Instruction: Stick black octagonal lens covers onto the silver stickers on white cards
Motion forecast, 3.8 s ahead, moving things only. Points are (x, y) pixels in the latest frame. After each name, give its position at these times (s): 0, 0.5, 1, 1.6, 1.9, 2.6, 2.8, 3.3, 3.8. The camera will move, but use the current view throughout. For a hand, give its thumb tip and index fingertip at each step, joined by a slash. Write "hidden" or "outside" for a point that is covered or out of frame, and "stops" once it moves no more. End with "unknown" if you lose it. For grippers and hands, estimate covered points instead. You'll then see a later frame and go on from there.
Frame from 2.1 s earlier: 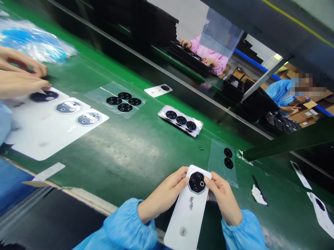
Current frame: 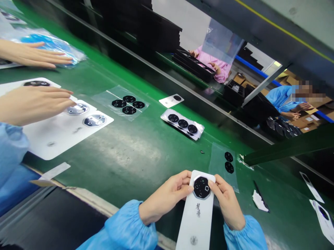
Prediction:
white card with black lens cover: (197, 212) (194, 214) (196, 215) (193, 217) (196, 219) (192, 216) (192, 217) (195, 216) (195, 212)
left hand: (202, 188)/(202, 184) (201, 177)/(189, 186) (203, 195)/(197, 186) (201, 178)/(189, 185) (201, 185)/(193, 189) (199, 191)/(193, 187) (198, 181)/(189, 188) (198, 182)/(194, 187) (201, 189)/(195, 185)
right hand: (209, 181)/(211, 190) (207, 184)/(210, 193) (207, 183)/(209, 192) (203, 180)/(208, 191) (205, 182)/(206, 192) (206, 183)/(204, 191) (205, 183)/(206, 193) (208, 180)/(207, 192) (203, 186)/(202, 182)

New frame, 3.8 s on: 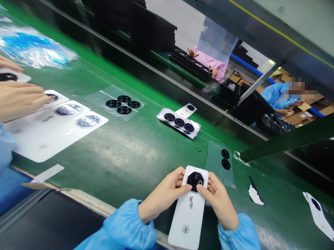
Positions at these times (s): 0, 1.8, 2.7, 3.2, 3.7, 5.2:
white card with black lens cover: (190, 207) outside stops
strip of three black lens covers: (179, 122) (179, 122) (176, 120) hidden hidden (175, 108)
left hand: (197, 186)/(191, 182) (193, 140)/(195, 141) (199, 130)/(202, 126) unknown
right hand: (199, 183)/(199, 179) (273, 147)/(272, 146) (197, 131)/(195, 132) (196, 131)/(194, 131) (195, 131)/(194, 131) (195, 112)/(195, 115)

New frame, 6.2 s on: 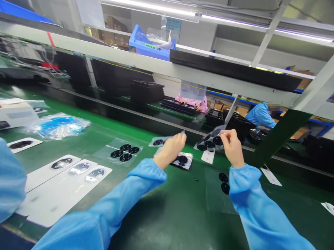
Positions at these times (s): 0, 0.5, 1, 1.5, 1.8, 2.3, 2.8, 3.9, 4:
clear sheet of six black lens covers: (210, 140) (227, 162) (222, 162) (242, 164) (226, 174) (205, 185) (205, 185) (205, 189) (205, 189)
strip of three black lens covers: (166, 141) (172, 156) stops
left hand: (180, 138)/(178, 134) (196, 164)/(196, 158) (209, 165)/(207, 169) (206, 186)/(206, 178) (189, 180)/(190, 173) (177, 170)/(178, 168) (199, 160)/(200, 155) (195, 164)/(197, 163) (197, 164)/(198, 161)
right hand: (221, 135)/(222, 137) (241, 152)/(241, 151) (244, 148)/(240, 145) (258, 152)/(257, 150) (229, 158)/(227, 160) (210, 167)/(210, 167) (212, 167)/(212, 168) (201, 165)/(200, 167) (202, 165)/(200, 167)

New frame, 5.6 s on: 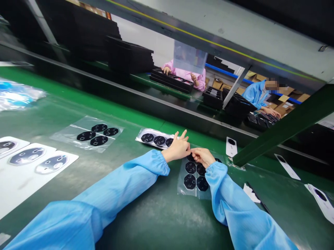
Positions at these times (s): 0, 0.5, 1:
right hand: (190, 149)/(189, 151) (188, 149)/(188, 150) (196, 158)/(195, 160)

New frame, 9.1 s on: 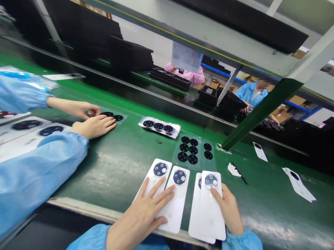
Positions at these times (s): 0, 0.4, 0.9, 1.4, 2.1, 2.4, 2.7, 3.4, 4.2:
white card with silver sticker: (152, 186) (150, 189) (150, 189) (150, 189) (150, 189) (152, 189) (150, 195) (152, 193) (152, 188)
white card with silver sticker: (174, 199) (174, 196) (175, 191) (175, 191) (175, 191) (175, 191) (172, 195) (173, 194) (171, 191)
white card with silver sticker: (197, 207) (195, 202) (197, 205) (197, 203) (200, 204) (197, 196) (197, 196) (197, 196) (194, 195)
white card with silver sticker: (212, 206) (211, 205) (220, 208) (218, 206) (219, 206) (216, 197) (216, 197) (216, 197) (213, 200)
left hand: (164, 215)/(177, 194) (190, 247)/(201, 213) (197, 191)/(201, 188) (194, 187)/(200, 185) (195, 188)/(201, 182) (168, 178)/(174, 175) (155, 175)/(162, 173) (153, 173)/(162, 172) (163, 187)/(169, 177)
right hand: (212, 187)/(212, 185) (217, 187)/(215, 191) (226, 193)/(220, 187) (227, 193)/(217, 187) (225, 191)/(218, 185) (209, 190)/(204, 183) (187, 181)/(178, 177) (186, 185)/(180, 176) (188, 174)/(186, 171)

